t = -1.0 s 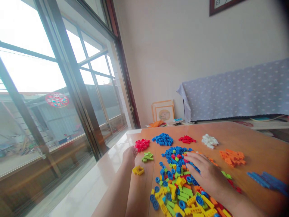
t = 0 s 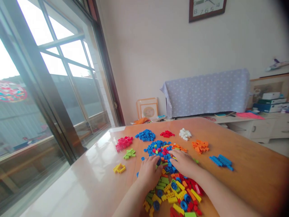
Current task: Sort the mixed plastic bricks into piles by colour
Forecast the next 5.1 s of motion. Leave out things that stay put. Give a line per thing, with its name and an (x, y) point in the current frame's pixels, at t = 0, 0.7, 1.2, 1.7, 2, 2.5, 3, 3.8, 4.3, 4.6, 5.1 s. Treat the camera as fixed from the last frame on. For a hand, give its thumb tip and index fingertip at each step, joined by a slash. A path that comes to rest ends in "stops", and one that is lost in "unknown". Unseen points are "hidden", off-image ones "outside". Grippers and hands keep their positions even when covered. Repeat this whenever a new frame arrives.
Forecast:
small blue brick: hidden hidden hidden hidden hidden hidden hidden hidden (160, 161) (153, 157) (141, 144)
small blue brick: hidden hidden hidden hidden hidden hidden hidden hidden (168, 155) (170, 152) (171, 146)
left hand: (162, 166)/(162, 158) (159, 165)/(161, 165) (162, 169)/(167, 162) (161, 169)/(164, 168) (161, 167)/(163, 167) (160, 167)/(165, 162) (160, 167)/(163, 160) (161, 166)/(163, 158) (161, 164)/(162, 159) (156, 159)/(157, 155) (143, 145)/(141, 143)
right hand: (173, 159)/(169, 153) (174, 153)/(169, 150) (174, 158)/(167, 153) (176, 164)/(165, 159) (175, 163)/(168, 162) (173, 163)/(167, 160) (169, 160)/(166, 157) (167, 157)/(164, 154) (169, 155)/(166, 153) (171, 150)/(168, 152) (173, 147)/(171, 148)

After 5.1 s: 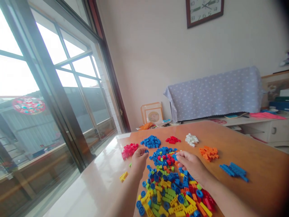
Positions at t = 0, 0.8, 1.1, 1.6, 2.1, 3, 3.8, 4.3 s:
small blue brick: (146, 152) (148, 141) (149, 141) hidden hidden hidden hidden hidden
small blue brick: (177, 154) (178, 152) (178, 153) (176, 155) (163, 152) (149, 148) hidden hidden
left hand: (148, 153)/(146, 150) (151, 141)/(149, 141) (154, 143)/(152, 141) (177, 161)/(178, 155) unknown
right hand: (178, 156)/(176, 156) (182, 150)/(179, 153) (182, 152)/(178, 152) (178, 155)/(176, 154) (176, 157)/(175, 157) (181, 151)/(180, 154) (183, 151)/(181, 152) (180, 159)/(181, 163)

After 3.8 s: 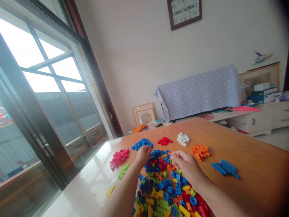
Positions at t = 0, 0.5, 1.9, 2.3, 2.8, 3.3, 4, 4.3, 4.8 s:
heap of mixed plastic bricks: (164, 187) (164, 187) (176, 196) (176, 200) (168, 198) (170, 196) (169, 197) (169, 196) (178, 196)
left hand: (151, 150)/(152, 151) (163, 161)/(163, 161) (182, 165)/(182, 163) (180, 171)/(179, 164) (145, 154)/(145, 161) (159, 153)/(161, 159) (160, 156)/(163, 161) (162, 152)/(164, 156) (180, 156)/(181, 158)
right hand: (173, 155)/(171, 157) (171, 164)/(172, 168) (179, 156)/(178, 160) (178, 157)/(180, 165) (177, 157)/(181, 167) (179, 157)/(181, 166) (181, 161)/(177, 158) (182, 160)/(179, 154) (181, 159)/(177, 154)

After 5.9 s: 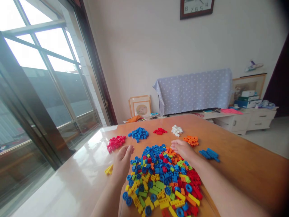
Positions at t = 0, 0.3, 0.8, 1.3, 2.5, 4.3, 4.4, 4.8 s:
small blue brick: hidden hidden hidden hidden (158, 160) hidden (138, 138) hidden
left hand: (132, 146)/(134, 147) (131, 146)/(132, 147) (137, 150)/(135, 158) (155, 174)/(158, 171) (159, 164)/(159, 161) unknown
right hand: (174, 145)/(171, 143) (172, 146)/(170, 144) (176, 145)/(177, 148) (174, 169)/(169, 166) (160, 162)/(158, 159) (168, 145)/(166, 149) (168, 145)/(166, 148) (170, 145)/(167, 147)

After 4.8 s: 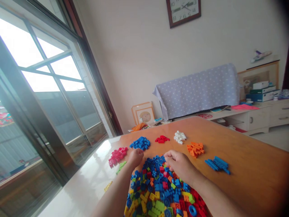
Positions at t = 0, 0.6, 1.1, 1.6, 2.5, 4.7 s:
small red brick: hidden hidden hidden hidden (141, 169) (114, 165)
left hand: (143, 154)/(144, 155) (144, 179)/(150, 170) (146, 180)/(152, 176) (145, 174)/(146, 169) (143, 169)/(144, 167) (116, 165)/(115, 166)
right hand: (167, 158)/(165, 159) (168, 162)/(164, 161) (166, 163)/(164, 163) (165, 164)/(164, 166) (164, 166)/(164, 167) (167, 164)/(166, 167)

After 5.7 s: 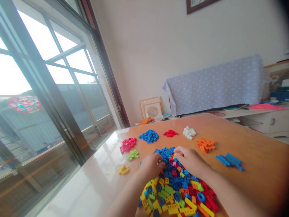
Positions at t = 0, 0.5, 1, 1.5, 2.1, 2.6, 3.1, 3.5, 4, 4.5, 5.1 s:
small blue brick: hidden hidden hidden hidden (156, 163) (154, 160) (150, 147) (146, 141) (146, 138) hidden hidden
left hand: (164, 165)/(163, 164) (151, 167)/(155, 165) (154, 169)/(157, 167) (154, 169)/(157, 168) (155, 166)/(155, 167) (155, 162)/(154, 162) (151, 148)/(150, 148) (149, 138)/(148, 139) (148, 137)/(147, 138) (153, 154)/(152, 151) (161, 171)/(165, 166)
right hand: (177, 154)/(174, 155) (178, 155)/(175, 157) (176, 156)/(176, 159) (178, 155)/(177, 158) (177, 156)/(177, 160) (176, 158)/(175, 161) (176, 157)/(174, 160) (176, 156)/(175, 159) (176, 156)/(174, 158) (180, 156)/(177, 158) (175, 171)/(174, 169)

